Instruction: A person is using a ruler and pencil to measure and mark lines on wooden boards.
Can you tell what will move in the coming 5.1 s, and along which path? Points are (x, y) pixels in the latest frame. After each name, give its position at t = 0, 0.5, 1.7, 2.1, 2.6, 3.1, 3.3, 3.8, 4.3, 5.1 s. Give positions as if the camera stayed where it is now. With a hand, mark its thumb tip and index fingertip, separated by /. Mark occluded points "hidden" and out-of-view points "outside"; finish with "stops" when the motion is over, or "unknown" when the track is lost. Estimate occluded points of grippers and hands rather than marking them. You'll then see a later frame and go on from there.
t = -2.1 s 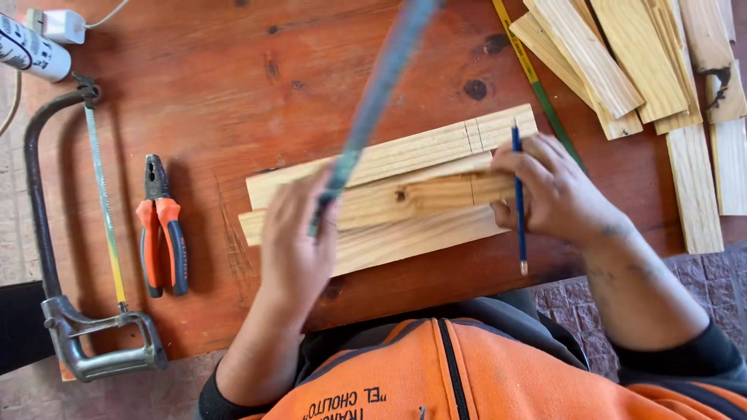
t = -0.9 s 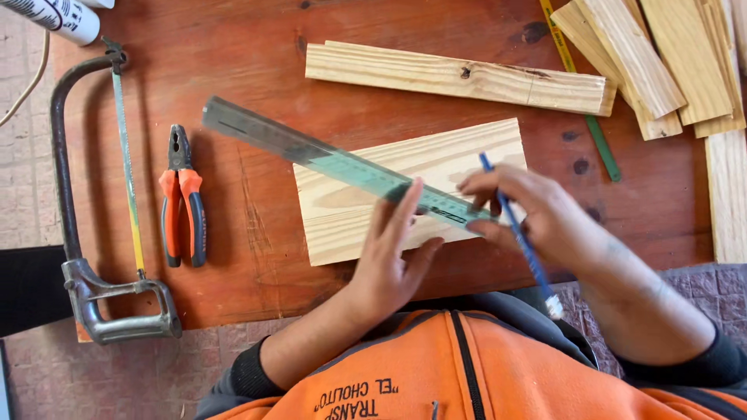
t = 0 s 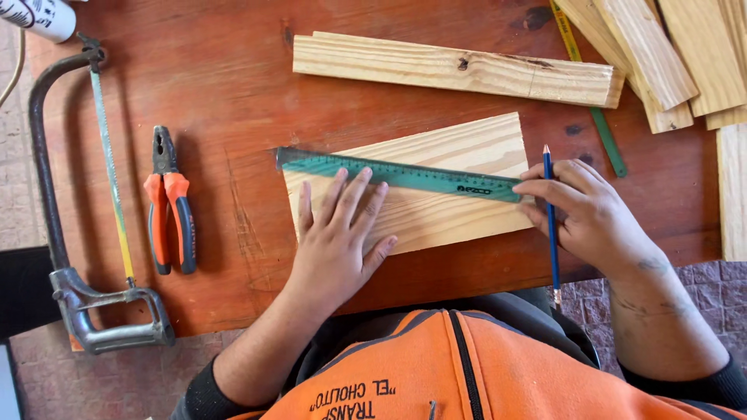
translucent green ruler: (399, 175) (373, 87) (358, 81) stops
blue pencil: (552, 226) (592, 97) (661, 108) (700, 136) (537, 264) (588, 270) (637, 241) (647, 240) (637, 243) (614, 247)
pine slat with a dark knot: (452, 70) (447, 63) (549, 35) stops
pine slat with pencil marks: (465, 51) (462, 42) (459, 67) (423, 99) (394, 218) (395, 209) (396, 211) (399, 221) (398, 220) (399, 209)
left hand: (394, 234)/(383, 185) (384, 141)/(354, 97) (382, 95)/(394, 54) (318, 199)/(324, 173) (383, 273)/(386, 246) (372, 250)/(365, 210) (378, 246)/(378, 214) (381, 233)/(410, 208) (386, 234)/(409, 208) (391, 233)/(403, 207)
right hand: (518, 209)/(518, 186) (566, 100)/(575, 64) (581, 116)/(605, 97) (600, 163)/(576, 173) (492, 249)/(511, 237) (541, 247)/(535, 229) (598, 217)/(589, 207) (586, 221)/(572, 232) (576, 227)/(564, 235) (566, 229)/(560, 239)

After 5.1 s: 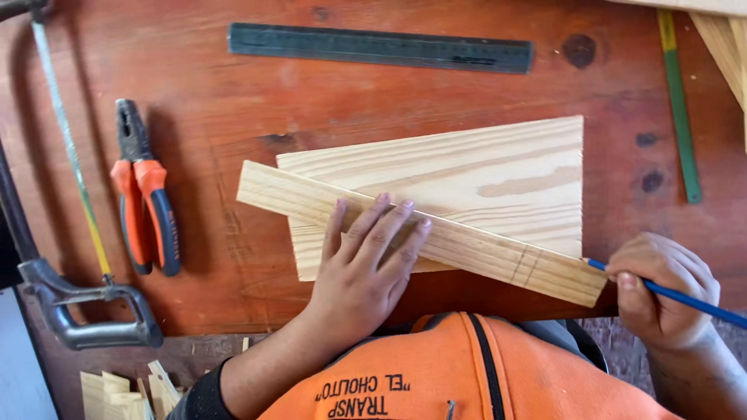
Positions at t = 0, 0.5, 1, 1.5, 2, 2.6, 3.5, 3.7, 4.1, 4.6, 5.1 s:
blue pencil: (683, 299) (668, 296) (667, 296) (664, 302) (667, 306) (329, 112) (353, 145) (392, 148) (464, 169) (606, 224) (714, 282)
left hand: (408, 252)/(426, 224) (393, 247)/(425, 221) (402, 253)/(425, 224) (410, 250)/(425, 222) (413, 248)/(425, 220) (432, 269)/(419, 219) (424, 264)/(423, 218) (425, 269)/(425, 219) (430, 271)/(425, 223) (433, 268)/(428, 221) (428, 262)/(428, 222)
right hand: (624, 267)/(610, 272) (626, 268)/(612, 270) (622, 267)/(612, 271) (616, 273)/(608, 273) (610, 265)/(603, 269) (281, 143)/(287, 149) (297, 160)/(312, 167) (332, 169)/(347, 175) (397, 188)/(405, 196) (521, 229)/(521, 238) (613, 266)/(600, 271)

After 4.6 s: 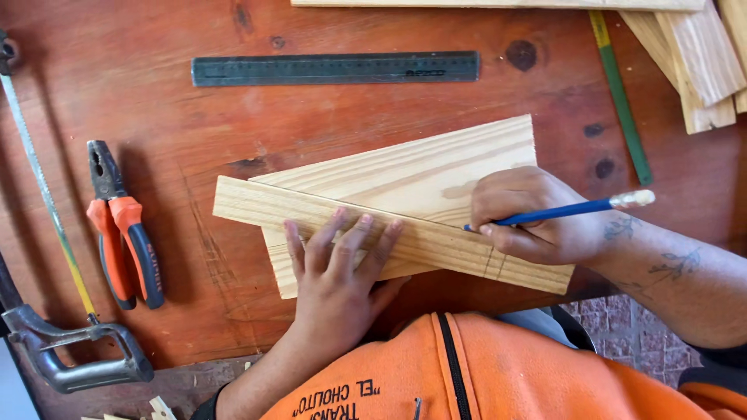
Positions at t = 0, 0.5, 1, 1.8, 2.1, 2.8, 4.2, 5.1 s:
blue pencil: (558, 212) (664, 257) (600, 295) (645, 288) (576, 290) (487, 190) (694, 175) (680, 184)
wide pine board: (399, 198) (399, 198) (399, 198) (402, 199) (420, 211) (407, 244) (401, 221) (401, 221)
pine slat with pencil marks: (393, 236) (394, 234) (398, 235) (553, 94) (463, 101) (243, 153) (412, 237) (405, 242)
left hand: (410, 272)/(399, 226) (405, 266)/(399, 227) (405, 268)/(398, 228) (343, 254)/(323, 147) (364, 272)/(322, 211) (418, 326)/(403, 314) (371, 259)/(368, 232) (368, 266)/(360, 241)
right hand: (480, 226)/(486, 234) (572, 251)/(564, 257) (549, 283)/(558, 255) (582, 255)/(639, 236) (515, 265)/(560, 243) (437, 213)/(466, 162) (626, 157)/(591, 179) (583, 164)/(568, 181)

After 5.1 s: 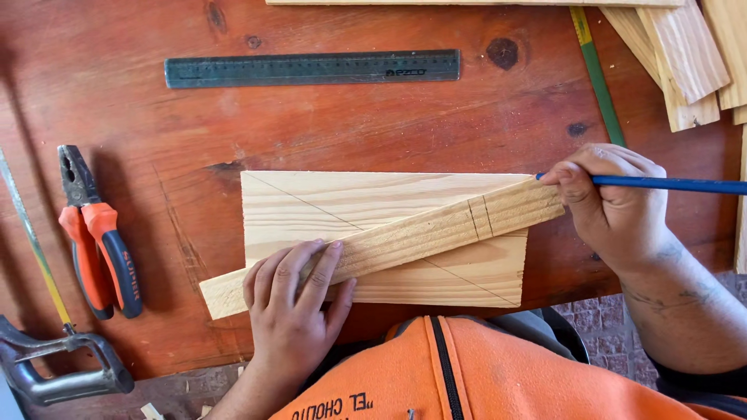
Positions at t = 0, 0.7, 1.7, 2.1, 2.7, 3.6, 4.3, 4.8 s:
blue pencil: (659, 183) (641, 168) (289, 239) (415, 222) (567, 201) (587, 224) (600, 231) (599, 234)
pine slat with pencil marks: (385, 246) (382, 250) (376, 257) (350, 271) (385, 243) (395, 250) (408, 252) (408, 254)
left hand: (348, 272)/(338, 246) (362, 301)/(371, 275) (355, 318)/(369, 288) (285, 322)/(243, 291) (254, 289)/(235, 264) (272, 304)/(228, 292) (283, 314)/(235, 305) (279, 311)/(233, 303)
right hand: (563, 164)/(549, 181) (587, 150)/(566, 170) (244, 280)/(237, 281) (388, 243)/(378, 224) (537, 223)/(527, 183) (545, 223)/(568, 184) (567, 218)/(583, 181) (562, 221)/(580, 182)

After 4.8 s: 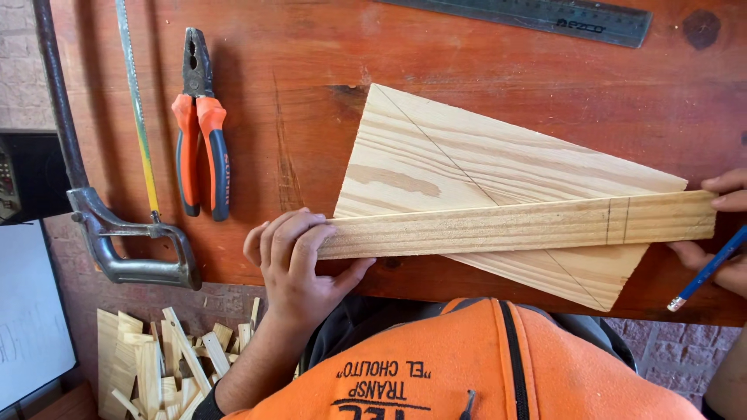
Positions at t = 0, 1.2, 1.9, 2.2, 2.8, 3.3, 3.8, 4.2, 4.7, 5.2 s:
blue pencil: (718, 260) outside outside (743, 93) (389, 190) (383, 203) (365, 222) (333, 238) (328, 237) (326, 236)
pine slat with pencil marks: (504, 229) (501, 222) (499, 223) (505, 222) (344, 240) (342, 241) (539, 207) (509, 211) (504, 210) (502, 212)
left hand: (370, 251)/(331, 231) (448, 262)/(476, 243) (448, 265)/(478, 244) (444, 270)/(468, 243) (441, 266)/(465, 249) (445, 268)/(462, 252) (448, 285)/(462, 265) (449, 289)/(458, 275) (435, 289)/(438, 285) (418, 286)/(417, 290)
right hand: (671, 237)/(715, 199) (682, 226)/(743, 191) (686, 230)/(745, 196) outside (327, 216)/(331, 219) (325, 219)/(328, 222) (327, 227)/(336, 228) (339, 236)/(336, 225) stops

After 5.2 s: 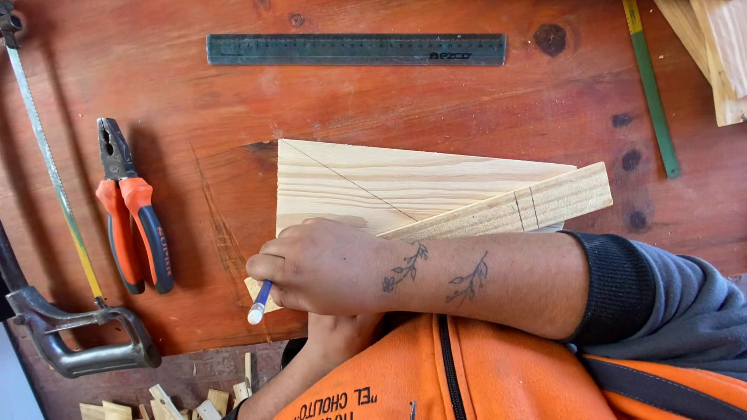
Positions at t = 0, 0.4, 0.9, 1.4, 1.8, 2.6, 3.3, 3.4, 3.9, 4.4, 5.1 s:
blue pencil: (264, 293) (289, 285) (682, 167) (678, 149) (587, 118) (278, 199) (330, 185) (379, 172) (518, 127) (660, 105) (607, 232)
pine slat with pencil marks: (440, 228) (440, 230) (438, 236) (436, 236) (431, 240) (296, 281) (407, 258) (420, 251) (424, 242) (429, 238) (429, 249)
left hand: (378, 315)/(376, 319) (372, 309)/(370, 318) (389, 281)/(407, 262) (382, 283)/(406, 262) (386, 282)/(402, 264) (382, 287)/(397, 269) (384, 289)/(394, 274) (385, 291)/(397, 271) (380, 289)/(400, 265) (375, 286)/(400, 264) (353, 285)/(384, 262)
right hand: (277, 288)/(273, 280) (293, 290)/(286, 282) (648, 149)/(621, 161) (640, 135)/(617, 150) (506, 137)/(507, 144) (257, 241)/(277, 249) (317, 230)/(330, 236) (354, 215)/(358, 229) (476, 178)/(474, 196) (598, 135)/(586, 151) (558, 257)/(572, 221)

